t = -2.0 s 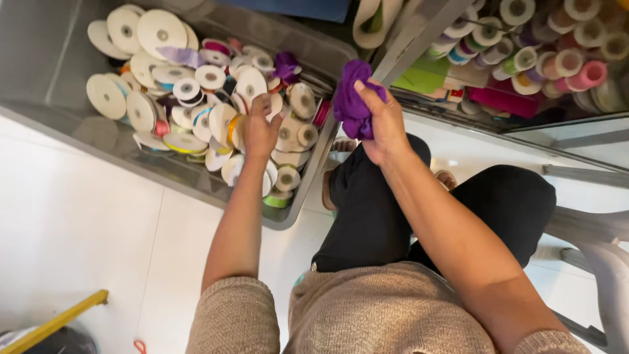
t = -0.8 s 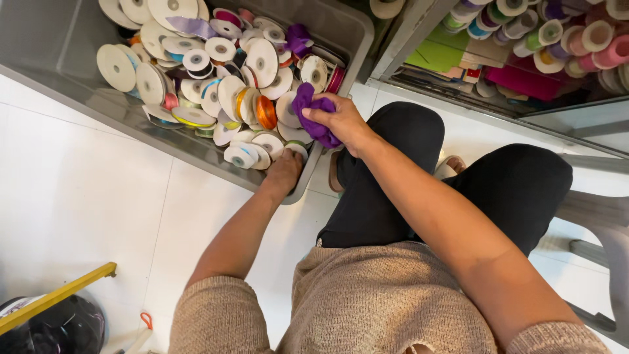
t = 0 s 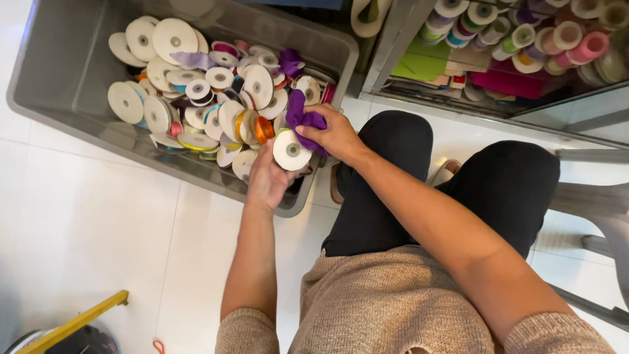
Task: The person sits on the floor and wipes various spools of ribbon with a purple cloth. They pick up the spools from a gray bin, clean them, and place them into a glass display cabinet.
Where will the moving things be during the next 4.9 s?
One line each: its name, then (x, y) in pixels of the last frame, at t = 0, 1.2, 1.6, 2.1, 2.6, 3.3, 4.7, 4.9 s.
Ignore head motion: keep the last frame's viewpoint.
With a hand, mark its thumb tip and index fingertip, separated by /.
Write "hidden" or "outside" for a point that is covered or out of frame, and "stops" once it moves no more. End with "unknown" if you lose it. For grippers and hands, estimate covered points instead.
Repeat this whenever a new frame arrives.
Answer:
purple cloth: (305, 122) (353, 54) (386, 62) (477, 40) (566, 12) outside outside outside
light green ribbon spool: (292, 150) (338, 97) (391, 63) (503, 27) (561, 46) (581, 31) outside outside
left hand: (270, 140)/(280, 137) (318, 97)/(298, 68) (360, 66)/(352, 31) (436, 39)/(443, 4) (525, 57)/(523, 22) (551, 66)/outside outside outside
right hand: (296, 131)/(301, 111) (343, 86)/(356, 53) (387, 104)/(398, 69) (460, 85)/(478, 48) (532, 59)/(575, 21) (566, 46)/(608, 1) outside outside

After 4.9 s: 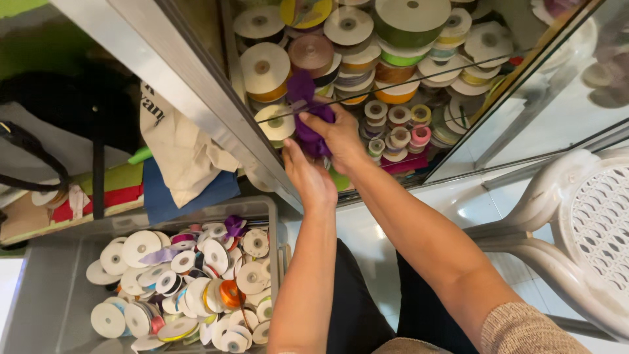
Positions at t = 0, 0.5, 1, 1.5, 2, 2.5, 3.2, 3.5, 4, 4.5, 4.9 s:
purple cloth: (309, 113) (299, 119) (295, 109) (303, 124) (301, 120) (317, 151) (252, 246) (237, 268) (242, 270) (240, 268) (237, 255)
small olive green ribbon spool: hidden hidden hidden (265, 312) (265, 312) (265, 312) (265, 312) (265, 312) (265, 317) (233, 290) (239, 270)
left hand: (283, 134)/(285, 129) (281, 136)/(293, 128) (283, 124)/(293, 117) (282, 137)/(290, 128) (289, 144)/(294, 135) (277, 203)/(281, 191) (246, 295)/(247, 286) (265, 308)/(265, 296) (272, 324)/(258, 306) (247, 284)/(238, 280) (263, 266)/(238, 248)
right hand: (295, 118)/(304, 101) (284, 117)/(292, 97) (288, 115)/(294, 93) (293, 122)/(300, 113) (283, 123)/(291, 108) (314, 138)/(319, 136) (245, 252)/(245, 235) (232, 277)/(226, 261) (239, 279)/(233, 263) (246, 281)/(234, 262) (262, 274)/(247, 259)

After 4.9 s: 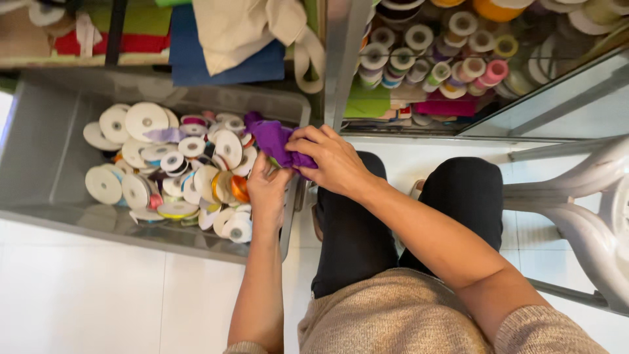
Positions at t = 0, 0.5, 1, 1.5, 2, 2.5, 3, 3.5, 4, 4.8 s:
purple cloth: (278, 142) (311, 118) (373, 87) (426, 71) (432, 74) (428, 57) (409, 45) (418, 60) (356, 118) (269, 177)
small olive green ribbon spool: (273, 159) (309, 142) (353, 121) (394, 107) (404, 89) (399, 36) (391, 24) stops
left hand: (294, 165)/(271, 140) (315, 148)/(298, 117) (362, 137)/(342, 103) (389, 129)/(364, 91) (411, 100)/(387, 68) (397, 49)/(371, 44) (389, 63)/(381, 45) (394, 67)/(381, 48) (315, 131)/(314, 114) (243, 225)/(233, 217)
right hand: (299, 169)/(288, 149) (329, 148)/(326, 127) (380, 123)/(382, 99) (432, 104)/(440, 79) (434, 99)/(442, 73) (432, 41)/(433, 39) (406, 34)/(411, 31) (417, 46)/(421, 42) (356, 104)/(361, 99) (259, 174)/(261, 167)

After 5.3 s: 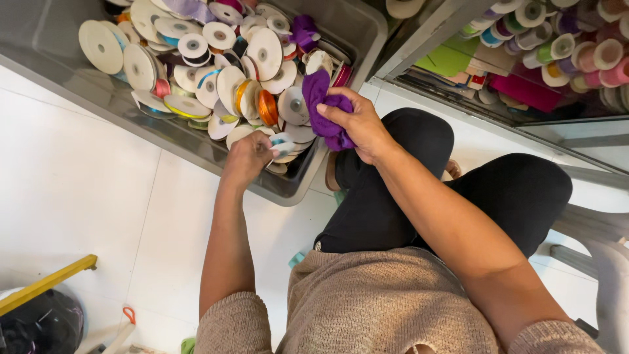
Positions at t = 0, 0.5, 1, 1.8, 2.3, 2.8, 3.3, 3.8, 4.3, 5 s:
purple cloth: (326, 109) (386, 66) (410, 62) (523, 64) (574, 68) outside outside outside outside outside
thin white spool with blue ribbon: (280, 145) (326, 96) (415, 54) (497, 47) (567, 42) (608, 63) outside outside outside outside
left hand: (274, 153)/(269, 150) (309, 105)/(302, 106) (378, 85)/(375, 83) (462, 93)/(461, 93) (480, 88)/(483, 86) (555, 98)/(549, 96) (599, 95)/(602, 90) outside outside outside
right hand: (318, 105)/(321, 95) (374, 86)/(386, 59) (409, 104)/(414, 76) (516, 95)/(542, 68) (547, 107)/(580, 84) (625, 95)/outside outside outside outside outside

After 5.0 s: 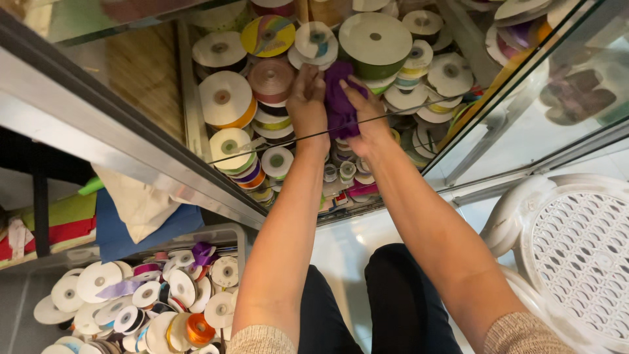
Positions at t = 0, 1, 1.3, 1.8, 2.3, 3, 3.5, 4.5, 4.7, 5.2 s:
purple cloth: (342, 98) (211, 285) (203, 298) (229, 276) (205, 281) (253, 264) (297, 250) (352, 217) (347, 224) (350, 235)
cream ribbon spool: (180, 331) (180, 331) (180, 331) (189, 318) (159, 332) (232, 265) (278, 237) (325, 228) (325, 229) (324, 223)
left hand: (320, 79)/(306, 63) (183, 319)/(170, 310) outside (197, 319)/(180, 321) (159, 341)/(137, 343) (248, 279)/(214, 260) (283, 262)/(255, 233) (325, 248)/(300, 213) (328, 245)/(305, 213) (326, 245)/(299, 212)
right hand: (343, 82)/(346, 74) (202, 291)/(205, 274) (190, 302)/(195, 288) (215, 280)/(227, 260) (201, 299)/(206, 275) (260, 289)/(248, 269) (298, 271)/(290, 255) (350, 233)/(350, 216) (341, 246)/(340, 228) (354, 256)/(349, 236)

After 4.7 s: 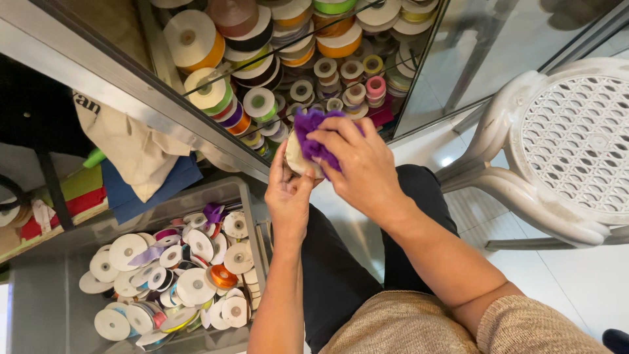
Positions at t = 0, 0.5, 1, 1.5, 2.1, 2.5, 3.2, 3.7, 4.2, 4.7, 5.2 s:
purple cloth: (319, 136) (327, 149) (331, 141) (350, 114) (390, 92) (389, 85) outside outside outside outside (327, 105)
cream ribbon spool: (306, 153) (304, 146) (313, 147) (331, 131) (354, 71) (388, 20) outside outside outside outside hidden
left hand: (311, 168)/(285, 142) (308, 168)/(278, 140) (319, 167)/(292, 137) (330, 151)/(306, 120) (349, 88)/(326, 71) (382, 32)/(358, 23) outside outside outside (369, 42)/(371, 36) (250, 180)/(252, 169)
right hand: (318, 159)/(312, 140) (334, 170)/(325, 150) (332, 166)/(323, 146) (349, 135)/(342, 112) (380, 93)/(388, 73) (397, 62)/(394, 62) outside outside outside outside (329, 83)/(331, 85)

